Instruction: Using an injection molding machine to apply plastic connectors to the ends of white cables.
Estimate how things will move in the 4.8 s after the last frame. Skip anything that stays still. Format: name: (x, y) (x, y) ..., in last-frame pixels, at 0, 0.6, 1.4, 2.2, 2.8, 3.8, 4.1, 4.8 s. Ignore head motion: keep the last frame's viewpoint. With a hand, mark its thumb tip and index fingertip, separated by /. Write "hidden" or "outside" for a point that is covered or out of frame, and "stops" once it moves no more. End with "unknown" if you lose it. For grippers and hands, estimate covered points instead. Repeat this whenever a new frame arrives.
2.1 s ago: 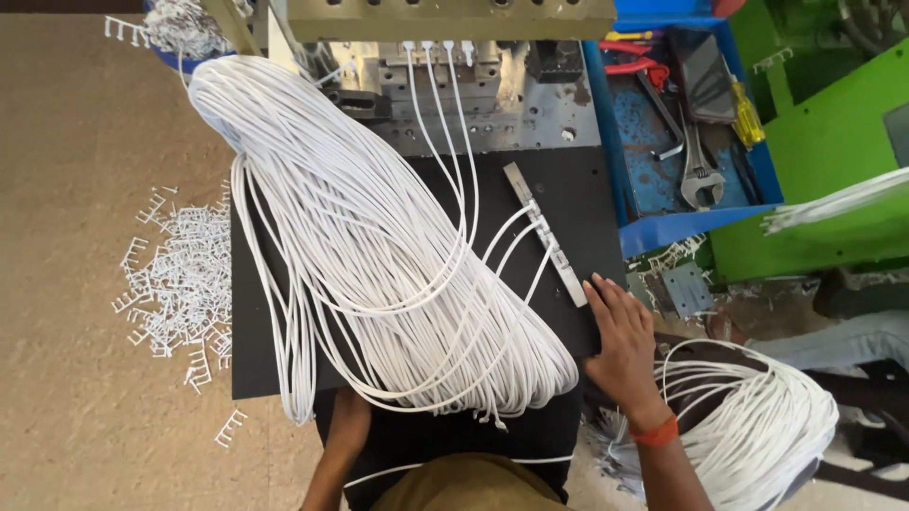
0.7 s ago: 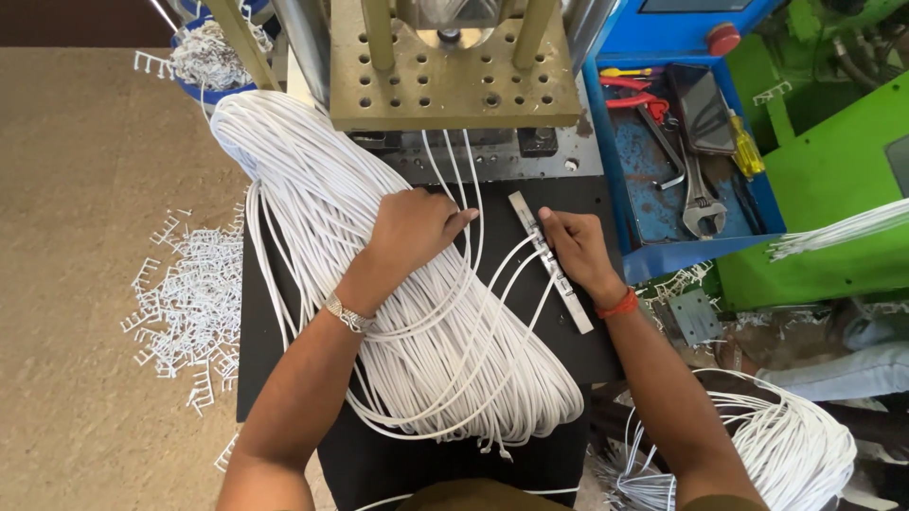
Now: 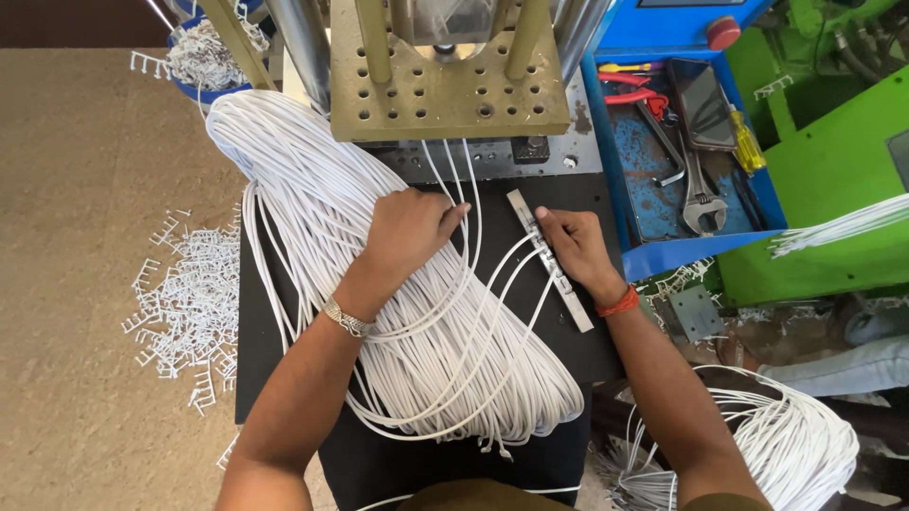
three white cables: (470, 267) (473, 261) (463, 262) (456, 263) (457, 266) (458, 265) (454, 266) (450, 270)
left hand: (467, 209)/(437, 224) (467, 172)/(452, 155) (452, 166)/(467, 165) (452, 168)/(467, 165) (453, 166)/(467, 166) (454, 168)/(467, 165) (443, 161)/(462, 160) (447, 167)/(456, 168)

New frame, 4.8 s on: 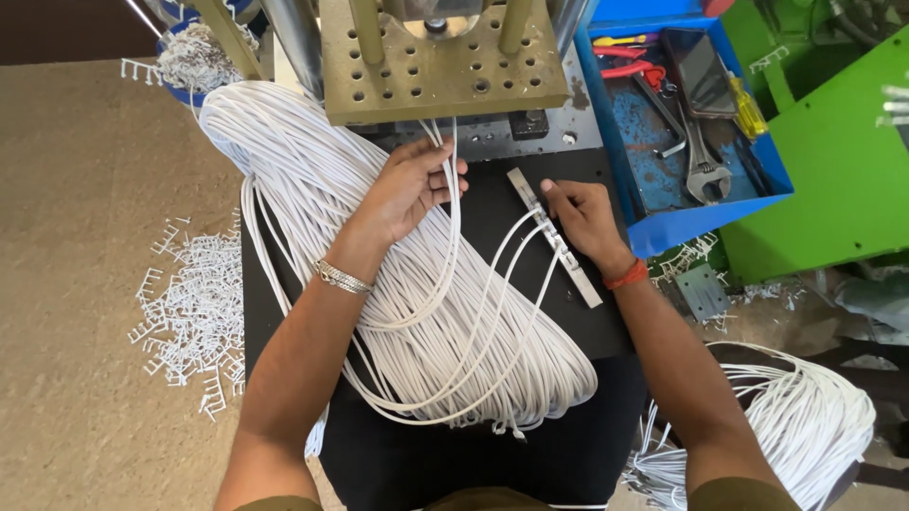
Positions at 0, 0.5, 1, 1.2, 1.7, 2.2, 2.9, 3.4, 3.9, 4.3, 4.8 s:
left hand: (446, 145)/(454, 146) (441, 147)/(449, 147) (446, 149)/(451, 143) (448, 149)/(451, 137) (448, 145)/(459, 144) (459, 151)/(467, 154) (468, 167)/(475, 158) (469, 169)/(474, 160) (468, 168)/(474, 158) (468, 170)/(474, 160) (458, 165)/(466, 154)
right hand: (545, 182)/(556, 214) (543, 183)/(554, 214) (542, 186)/(553, 215) (542, 185)/(553, 215) (542, 188)/(552, 213) (542, 188)/(553, 215) (543, 188)/(553, 214) (542, 189)/(555, 216) (543, 190)/(554, 216) (544, 190)/(554, 217) (541, 178)/(552, 192)

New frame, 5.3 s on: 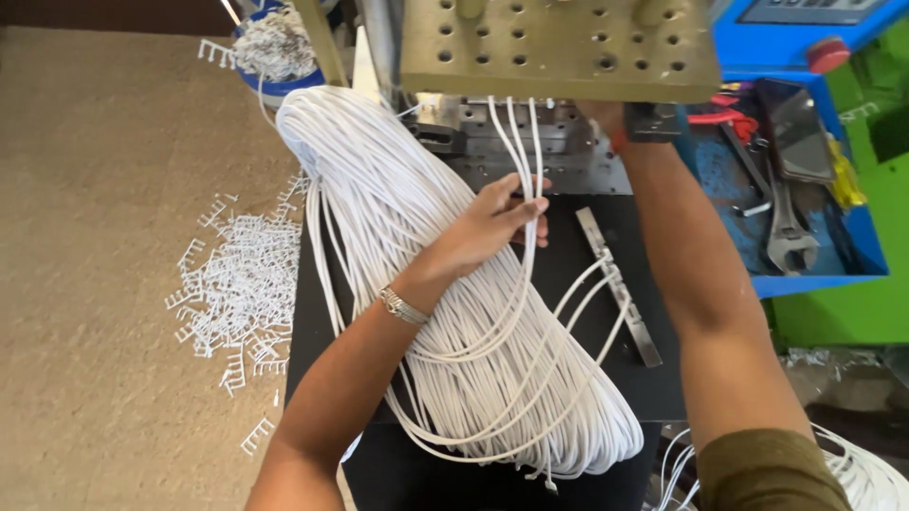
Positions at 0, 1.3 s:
three white cables: (524, 281) (561, 328)
left hand: (542, 202)/(549, 189) (225, 253)/(229, 232)
right hand: (567, 78)/(571, 46) (598, 202)/(613, 251)

